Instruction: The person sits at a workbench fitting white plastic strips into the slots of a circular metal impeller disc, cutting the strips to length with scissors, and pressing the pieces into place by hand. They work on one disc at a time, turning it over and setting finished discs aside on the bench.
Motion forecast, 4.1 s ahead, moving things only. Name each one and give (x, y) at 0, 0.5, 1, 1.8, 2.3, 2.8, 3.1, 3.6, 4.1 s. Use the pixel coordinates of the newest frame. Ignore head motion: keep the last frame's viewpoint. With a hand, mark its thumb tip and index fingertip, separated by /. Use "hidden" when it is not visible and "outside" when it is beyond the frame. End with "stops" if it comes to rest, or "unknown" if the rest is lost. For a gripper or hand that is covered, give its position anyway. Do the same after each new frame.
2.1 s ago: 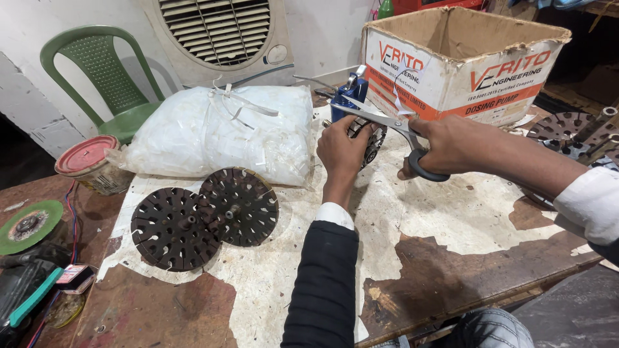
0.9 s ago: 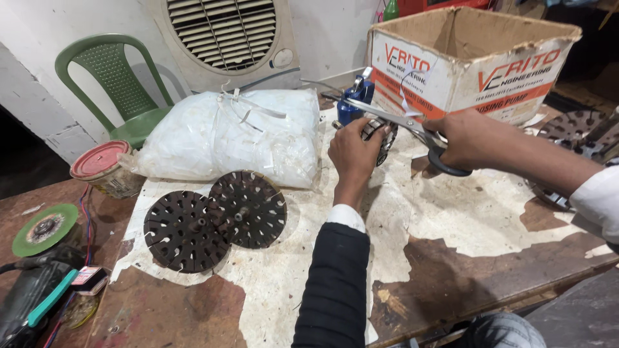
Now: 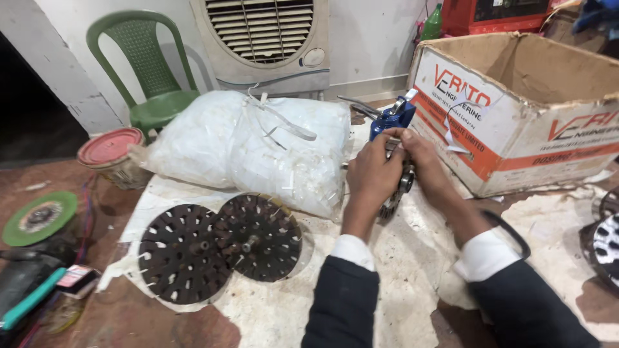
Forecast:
slotted metal disc with white inserts: (399, 180) (388, 179) (395, 184) (393, 194) stops
small white plastic strip: hidden (386, 141) (395, 144) (381, 154) (376, 155) stops
left hand: (404, 146)/(393, 136) (378, 139)/(387, 146) (389, 143)/(393, 154) (376, 153)/(381, 158) stops
right hand: (403, 133)/(383, 132) (403, 144)/(386, 138) (411, 144)/(397, 134) (402, 158)/(384, 150) (393, 157)/(379, 154) (392, 157)/(378, 153) (394, 158)/(380, 153) (395, 157)/(380, 154) (397, 159)/(383, 158)

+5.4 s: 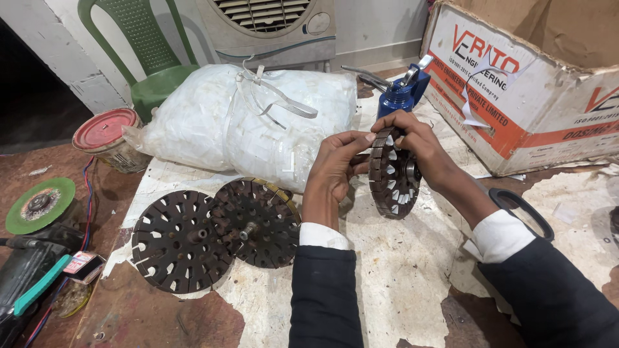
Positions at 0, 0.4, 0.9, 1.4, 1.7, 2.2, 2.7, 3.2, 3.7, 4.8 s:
left hand: (372, 134)/(375, 136) (373, 135)/(377, 135) (374, 136)/(376, 135) (378, 133)/(383, 129) (391, 129)/(381, 132) (375, 116)/(382, 131) (395, 127)/(389, 122) (396, 130)/(391, 124) (395, 129)/(388, 116) (385, 127)/(384, 125)
right hand: (402, 144)/(379, 132) (399, 143)/(377, 130) (393, 135)/(377, 130) (393, 127)/(383, 121) (392, 127)/(380, 122) (397, 123)/(383, 117) (544, 43)/(541, 33) (517, 77)/(515, 68) unknown

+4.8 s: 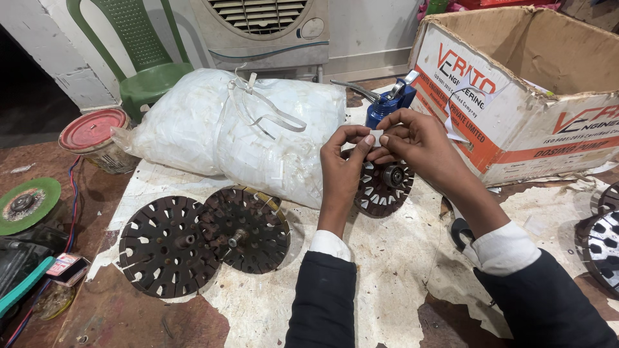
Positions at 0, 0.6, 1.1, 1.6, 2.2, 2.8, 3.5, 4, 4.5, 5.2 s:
small white plastic strip: hidden hidden hidden hidden (494, 42) (379, 140) (377, 139) (397, 128) (386, 132) (386, 134)
right hand: (383, 136)/(379, 131) (512, 47)/(521, 40) (513, 85)/(509, 82) (518, 78)/(513, 74) (506, 34)/(498, 41) (386, 139)/(383, 136) (386, 137)/(380, 135) (404, 126)/(403, 126) (397, 137)/(392, 129) (397, 129)/(387, 129)

